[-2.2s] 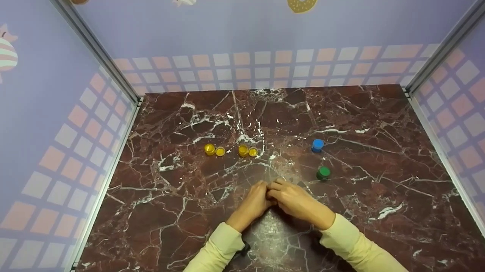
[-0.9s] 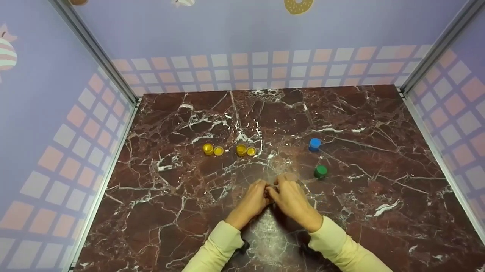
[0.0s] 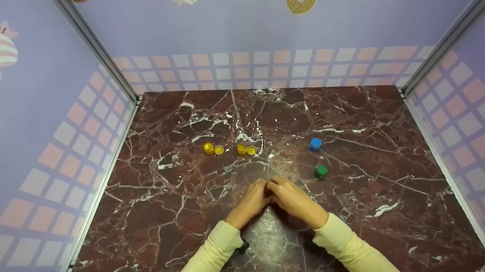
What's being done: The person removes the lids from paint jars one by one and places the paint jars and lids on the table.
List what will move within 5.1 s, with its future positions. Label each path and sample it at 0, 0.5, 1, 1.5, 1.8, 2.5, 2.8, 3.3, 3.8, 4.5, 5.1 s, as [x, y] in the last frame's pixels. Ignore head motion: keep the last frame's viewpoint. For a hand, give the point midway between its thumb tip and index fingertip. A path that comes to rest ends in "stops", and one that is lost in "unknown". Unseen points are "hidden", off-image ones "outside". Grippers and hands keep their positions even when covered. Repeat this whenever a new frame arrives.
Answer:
red paint jar: hidden hidden [268, 193] [268, 193] [268, 193] [267, 193] [270, 193] [273, 194] [272, 193] [274, 189] [277, 179]
red paint jar lid: hidden hidden [271, 192] [270, 189] [270, 191] [270, 192] [274, 191] [280, 193] [281, 193] [291, 189] [295, 195]
left hand: [269, 191] [270, 192] [269, 191] [267, 189] [267, 190] [269, 191] [270, 190] [269, 191] [271, 192] [273, 187] [276, 177]
right hand: [267, 190] [268, 194] [272, 178] [269, 188] [269, 189] [269, 188] [273, 187] [278, 188] [279, 188] [287, 185] [288, 191]

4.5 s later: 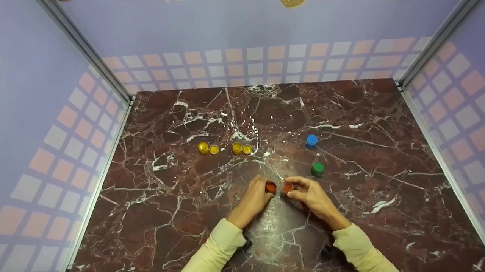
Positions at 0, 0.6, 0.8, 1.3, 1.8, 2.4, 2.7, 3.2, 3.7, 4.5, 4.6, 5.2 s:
red paint jar: [271, 187] [273, 177] [273, 173] [272, 164] [270, 156] [268, 150] stops
red paint jar lid: [287, 187] [292, 194] [292, 196] [292, 197] [293, 196] [293, 195] [293, 194] [292, 174] [290, 153] [280, 149] stops
left hand: [269, 186] [272, 175] [272, 171] [271, 164] [268, 155] [266, 149] stops
right hand: [284, 184] [285, 190] [285, 192] [285, 195] [286, 195] [286, 193] [286, 192] [284, 171] [284, 151] [275, 147] stops

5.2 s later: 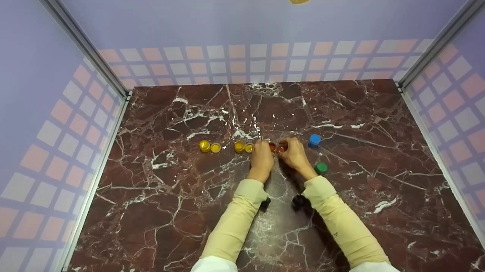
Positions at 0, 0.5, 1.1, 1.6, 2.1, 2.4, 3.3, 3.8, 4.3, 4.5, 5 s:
green paint jar: [321, 170] [321, 170] [321, 169] [321, 168] [321, 168] [318, 173] [301, 189] [291, 194] [283, 199] stops
green paint jar lid: [321, 167] [321, 167] [322, 167] [322, 166] [321, 166] [318, 170] [302, 186] [292, 191] [284, 196] stops
left hand: [267, 147] [268, 147] [267, 147] [267, 147] [267, 148] [267, 153] [281, 184] [281, 191] [280, 193] stops
right hand: [278, 145] [279, 146] [305, 150] [314, 161] [314, 163] [312, 167] [296, 184] [287, 187] [280, 191] stops

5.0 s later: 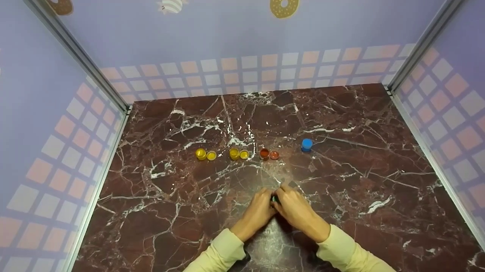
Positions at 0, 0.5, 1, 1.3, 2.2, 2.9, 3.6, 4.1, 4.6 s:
right hand: [272, 196] [271, 202] [277, 193] [280, 185] [273, 196] [271, 202] [282, 181] [272, 194] [270, 195]

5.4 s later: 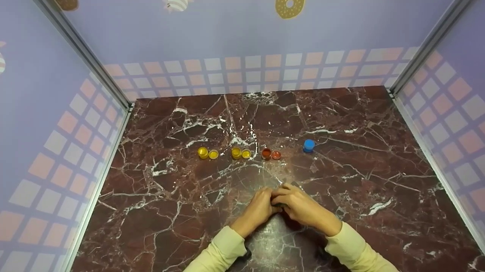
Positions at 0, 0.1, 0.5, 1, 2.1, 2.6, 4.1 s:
right hand: [274, 202] [275, 202] [281, 189] [278, 189] [274, 198] [275, 201] [273, 195]

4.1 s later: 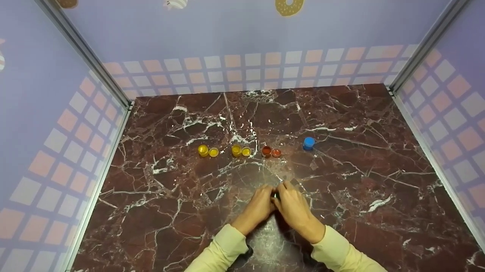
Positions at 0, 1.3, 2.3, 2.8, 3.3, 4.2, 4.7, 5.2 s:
green paint jar: hidden [276, 200] [277, 198] [277, 197] [279, 197] [283, 192] [290, 183] [294, 173]
green paint jar lid: [276, 195] [278, 199] [282, 195] [284, 194] [289, 193] [300, 198] [307, 196] [310, 195]
left hand: [273, 196] [277, 196] [275, 197] [277, 194] [277, 195] [282, 189] [287, 181] [292, 170]
right hand: [273, 192] [273, 197] [278, 198] [280, 191] [283, 190] [295, 194] [301, 193] [304, 193]

